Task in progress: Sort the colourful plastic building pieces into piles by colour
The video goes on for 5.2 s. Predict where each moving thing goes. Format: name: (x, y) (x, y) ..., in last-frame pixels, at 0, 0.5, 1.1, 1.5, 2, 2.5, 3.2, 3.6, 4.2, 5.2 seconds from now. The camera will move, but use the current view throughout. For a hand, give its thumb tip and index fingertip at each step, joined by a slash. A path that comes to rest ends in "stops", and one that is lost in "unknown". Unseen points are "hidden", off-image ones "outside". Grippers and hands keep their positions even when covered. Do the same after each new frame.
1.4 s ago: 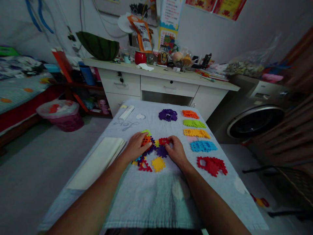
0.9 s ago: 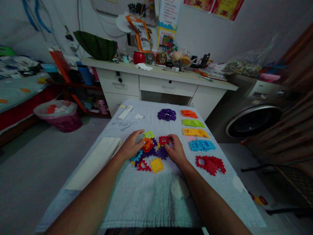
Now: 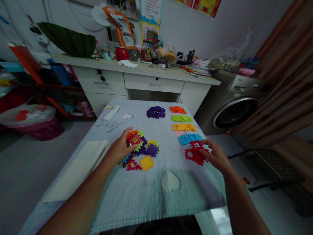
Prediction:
red square window piece: (197, 145) (205, 156) (202, 155) stops
solid purple square piece: (152, 150) (152, 150) (152, 150) (153, 149) (155, 149) (154, 128) (156, 114) hidden hidden hidden
orange square piece: (134, 138) (135, 139) (134, 143) (134, 144) (134, 144) (133, 142) (130, 133) (132, 135) (133, 136) (167, 107)
left hand: (138, 144)/(132, 129) (139, 144)/(134, 130) (132, 141)/(132, 130) (131, 142)/(134, 131) (131, 142)/(131, 130) (132, 139)/(133, 135) (129, 139)/(129, 130) (129, 139)/(131, 131) (128, 141)/(131, 128) (135, 142)/(137, 137)
right hand: (201, 149)/(200, 146) (206, 159)/(204, 155) (166, 154)/(160, 147) (156, 151)/(151, 144) (157, 148)/(155, 145) (158, 128)/(159, 125) (158, 110)/(162, 110) (151, 126)/(150, 124) (140, 138)/(135, 130) (168, 110)/(170, 109)

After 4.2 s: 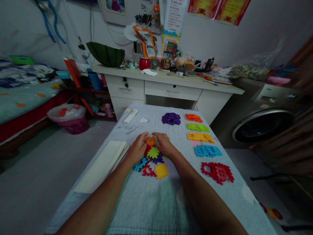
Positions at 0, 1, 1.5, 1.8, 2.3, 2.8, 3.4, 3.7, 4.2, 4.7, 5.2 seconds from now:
orange square piece: (151, 141) (185, 116) (195, 115) (195, 116) (196, 117) stops
solid green square piece: (168, 152) (168, 152) (168, 152) (168, 152) (168, 152) (166, 152) (169, 149) (176, 141) (201, 125) (200, 125) (204, 128)
left hand: (145, 145)/(149, 133) (151, 148)/(153, 143) (151, 148)/(153, 143) (151, 148)/(152, 143) (151, 148)/(153, 144) (152, 150)/(153, 141) (152, 149)/(153, 143) (152, 147)/(153, 141) (151, 147)/(152, 142) stops
right hand: (156, 144)/(151, 135) (185, 119)/(187, 117) (197, 117)/(197, 114) unknown

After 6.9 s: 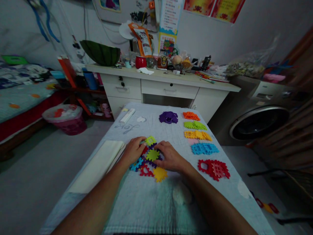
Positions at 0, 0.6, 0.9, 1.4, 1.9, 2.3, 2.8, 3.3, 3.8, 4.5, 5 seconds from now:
solid green square piece: (153, 155) (168, 142) (187, 127) (195, 123) (200, 126) (200, 126) hidden hidden hidden hidden hidden
green square window piece: (150, 141) (153, 140) (154, 140) (154, 140) (152, 138) (150, 138) (180, 125) (190, 125) (198, 125) stops
solid purple square piece: (154, 163) (154, 163) (154, 163) (154, 163) (154, 163) (154, 163) (154, 163) (154, 163) (154, 163) (156, 158) (165, 144)
purple square window piece: (156, 147) (156, 147) (156, 147) (156, 147) (156, 147) (156, 147) (156, 147) (156, 147) (156, 147) (152, 150) (156, 140)
red square window piece: hidden hidden hidden hidden hidden hidden (144, 149) (144, 149) (144, 149) (143, 150) (148, 142)
solid yellow square piece: (160, 174) (160, 174) (160, 174) (160, 174) (160, 174) (160, 174) (160, 174) (160, 174) (160, 174) (160, 173) (164, 156)
red triangle piece: (145, 171) (145, 171) (145, 171) (145, 171) (145, 171) (145, 171) (145, 171) (145, 171) (145, 171) (146, 167) (152, 156)
blue building piece: (136, 164) (136, 164) (136, 164) (136, 164) (136, 164) (136, 164) (136, 164) (136, 164) (136, 164) (138, 159) (145, 148)
left hand: (145, 144)/(147, 140) (147, 145)/(149, 139) (148, 145)/(151, 141) (150, 147)/(153, 143) (148, 144)/(151, 140) (149, 146)/(146, 131) (145, 144)/(146, 135) (146, 144)/(148, 140) (145, 144)/(148, 140) (140, 168)/(147, 147) (150, 151)/(151, 137)
right hand: (155, 163)/(153, 150) (171, 147)/(167, 137) (190, 131)/(187, 124) (194, 125)/(191, 120) (160, 139)/(157, 129) (153, 139)/(152, 134) (182, 125)/(183, 121) unknown

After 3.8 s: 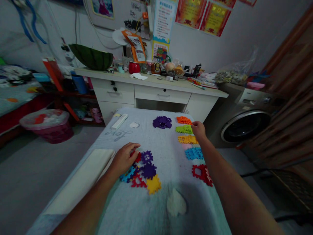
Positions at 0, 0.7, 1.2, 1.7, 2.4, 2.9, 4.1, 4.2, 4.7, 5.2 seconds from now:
solid purple square piece: (149, 170) (149, 166) (159, 151) (164, 148) (162, 146) (164, 122) hidden hidden hidden hidden
purple square window piece: (147, 157) (145, 157) (149, 146) (149, 146) (149, 146) (149, 146) (150, 145) (150, 145) (162, 123) (167, 122)
red square window piece: (136, 157) (136, 159) (140, 149) stops
solid yellow square piece: (154, 184) (153, 182) (158, 163) (160, 160) stops
red triangle piece: (138, 181) (139, 177) (145, 164) stops
blue building piece: (128, 174) (130, 169) (137, 156) stops
left hand: (138, 152)/(140, 147) (132, 179)/(140, 154) (143, 159)/(144, 144) (142, 156)/(143, 147) (141, 156)/(143, 149) (141, 157)/(143, 151) (141, 156)/(142, 145) (141, 156)/(143, 146) (142, 156)/(144, 149) (141, 157)/(144, 149)
right hand: (192, 126)/(191, 125) (147, 182)/(145, 156) (160, 154)/(158, 147) (169, 151)/(166, 146) (165, 152)/(162, 141) (164, 126)/(163, 121) (149, 152)/(149, 144) (150, 150)/(149, 143) (164, 124)/(164, 125) (168, 116)/(168, 117)

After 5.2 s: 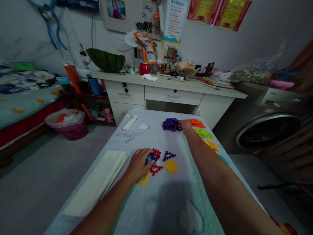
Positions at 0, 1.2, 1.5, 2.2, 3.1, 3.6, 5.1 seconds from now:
purple triangle piece: (168, 156) (170, 137) (173, 128) (174, 130) hidden hidden hidden
purple triangle piece: (155, 156) (155, 156) (155, 156) (155, 156) (155, 156) (158, 146) (168, 133)
left hand: (152, 161)/(154, 153) (153, 164)/(154, 151) (153, 164)/(153, 152) (153, 164)/(153, 150) (150, 160)/(151, 147) (150, 160)/(151, 147) (150, 160)/(152, 150)
right hand: (178, 118)/(179, 119) (172, 139)/(174, 138) (175, 130)/(174, 128) (175, 135)/(173, 130) (159, 150)/(156, 144) (163, 142)/(165, 141) (171, 138)/(169, 134)

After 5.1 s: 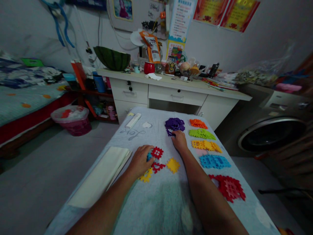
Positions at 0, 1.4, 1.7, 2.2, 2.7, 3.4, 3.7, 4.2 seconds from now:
red square window piece: (157, 153) (157, 152) (164, 150) (216, 156) (241, 189) (242, 192) (242, 192) hidden
solid yellow square piece: (173, 165) (173, 165) (173, 165) (173, 165) (173, 165) (173, 165) (173, 165) (195, 149)
blue building piece: (150, 156) (149, 156) (149, 156) (152, 157) (151, 157) (150, 158) (152, 161) (155, 161)
left hand: (153, 158)/(155, 149) (152, 160)/(153, 149) (153, 159)/(154, 152) (156, 161)/(156, 154) (155, 160)/(154, 152) (156, 167)/(152, 153) (154, 179)/(157, 156) (160, 172)/(162, 164)
right hand: (174, 137)/(172, 133) (158, 158)/(157, 147) (165, 157)/(162, 148) (216, 153)/(212, 154) (238, 183)/(233, 180) (205, 177)/(201, 168) (174, 174)/(174, 164) (201, 147)/(198, 149)

